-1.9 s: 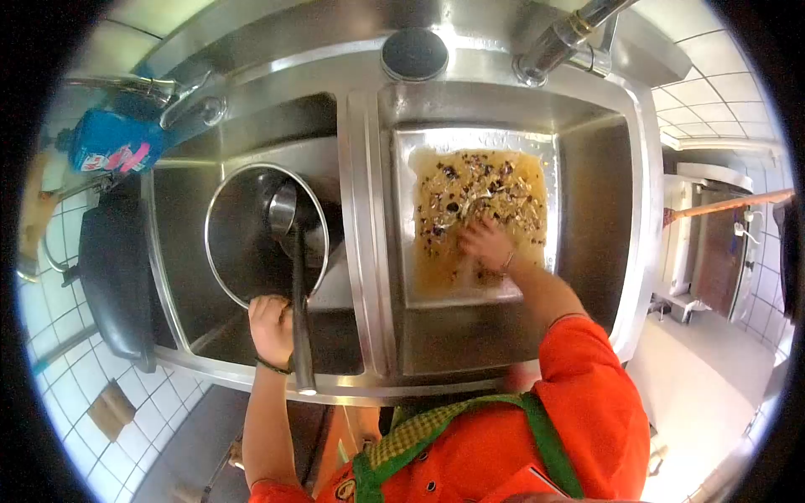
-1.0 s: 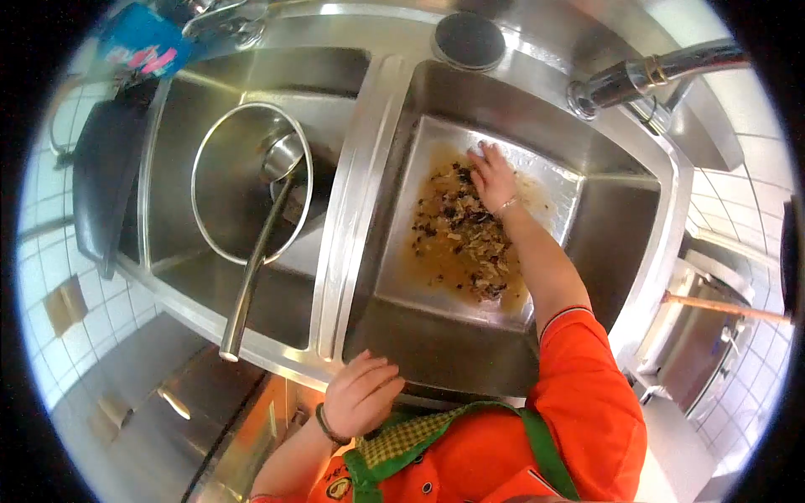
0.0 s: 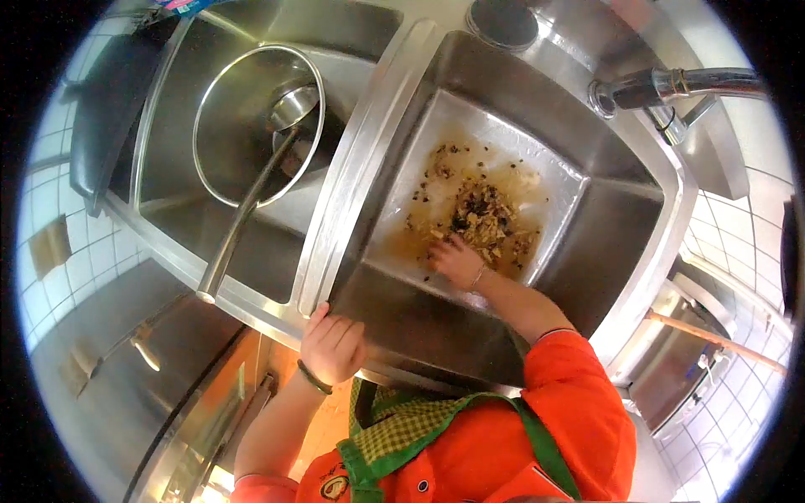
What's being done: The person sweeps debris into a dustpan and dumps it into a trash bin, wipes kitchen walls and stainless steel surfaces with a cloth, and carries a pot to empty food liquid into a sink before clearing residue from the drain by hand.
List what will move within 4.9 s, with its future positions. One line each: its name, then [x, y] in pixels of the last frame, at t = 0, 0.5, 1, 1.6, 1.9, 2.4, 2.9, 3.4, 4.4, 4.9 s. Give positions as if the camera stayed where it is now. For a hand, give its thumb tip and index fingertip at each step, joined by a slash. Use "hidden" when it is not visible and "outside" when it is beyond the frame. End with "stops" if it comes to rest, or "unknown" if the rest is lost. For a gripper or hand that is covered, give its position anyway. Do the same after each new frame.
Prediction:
trash bin with black liner: hidden hidden outside [428, 494] [403, 477] [352, 385] [336, 386] stops
large clump of wet food scraps: [481, 216] [440, 273] [470, 502] [468, 451] [466, 419] [460, 357] [530, 255] [517, 216] [553, 397] [501, 452]
left hand: [356, 335]/[360, 326] [375, 397]/[372, 383] outside [416, 483]/[417, 485] [399, 463]/[395, 470] [410, 382]/[391, 385] [523, 291]/[510, 274] [497, 215]/[483, 213] [536, 334]/[538, 319] [500, 407]/[505, 396]
right hand: [443, 277]/[430, 267] [474, 236]/[472, 209] unknown

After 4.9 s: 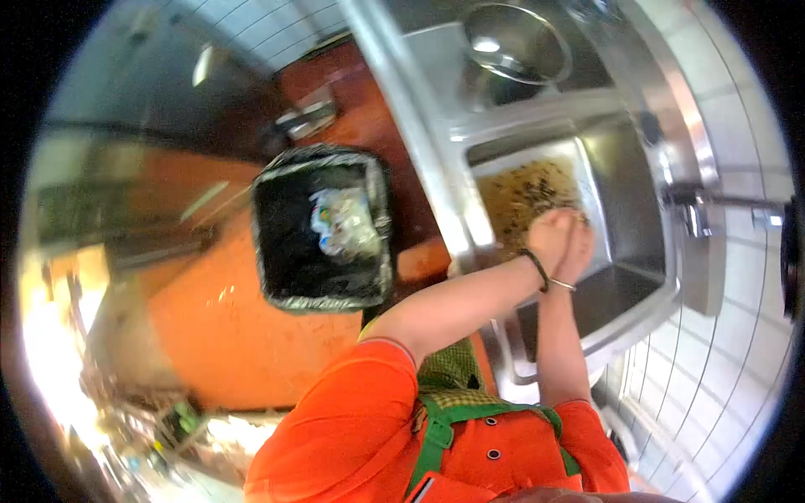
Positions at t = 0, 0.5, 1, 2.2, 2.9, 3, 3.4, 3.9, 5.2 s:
large clump of wet food scraps: [562, 226] [236, 235] [292, 213] hidden hidden hidden hidden hidden hidden
handful of wet food scraps: [531, 201] [531, 201] [531, 201] [532, 203] [522, 215] [523, 219] [501, 197] [522, 189] [283, 192]
left hand: [558, 217]/[563, 218] [238, 232]/[249, 227] [260, 205]/[272, 202] [557, 146]/[567, 152] [560, 139]/[568, 148] [561, 139]/[570, 147] [554, 133]/[561, 142] [555, 132]/[566, 140] [246, 214]/[260, 210]
right hand: [578, 221]/[572, 214] [242, 238]/[243, 226] [309, 198]/[306, 198] [555, 183]/[557, 188] [546, 198]/[546, 184] [549, 201]/[551, 187] [513, 190]/[509, 184] [542, 167]/[530, 160] [300, 200]/[302, 197]

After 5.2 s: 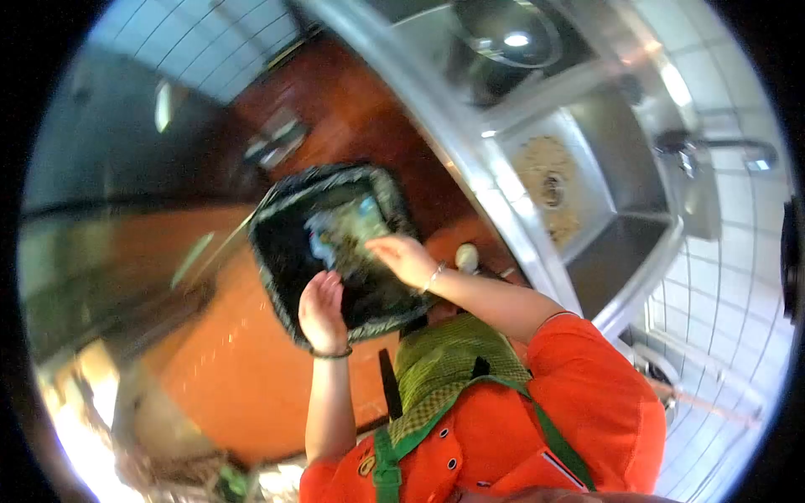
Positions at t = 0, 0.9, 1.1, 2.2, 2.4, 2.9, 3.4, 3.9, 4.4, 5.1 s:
small bits of wet food residue: [560, 224] [560, 224] [543, 215] [577, 176] [572, 162] [568, 170] stops
left hand: [309, 284]/[322, 273] [605, 135]/[604, 130] [602, 139]/[602, 133] [598, 133]/[598, 127] [598, 133]/[598, 129] [594, 131]/[595, 125] [592, 129]/[592, 124] [597, 133]/[598, 128] stops
right hand: [379, 250]/[375, 245] [585, 167]/[580, 160] [573, 214]/[564, 208] [603, 166]/[609, 166] [594, 149]/[601, 144] [587, 159]/[585, 148] [578, 159]/[573, 148] [584, 161]/[581, 154] [581, 178]/[582, 175] [577, 176]/[581, 179]

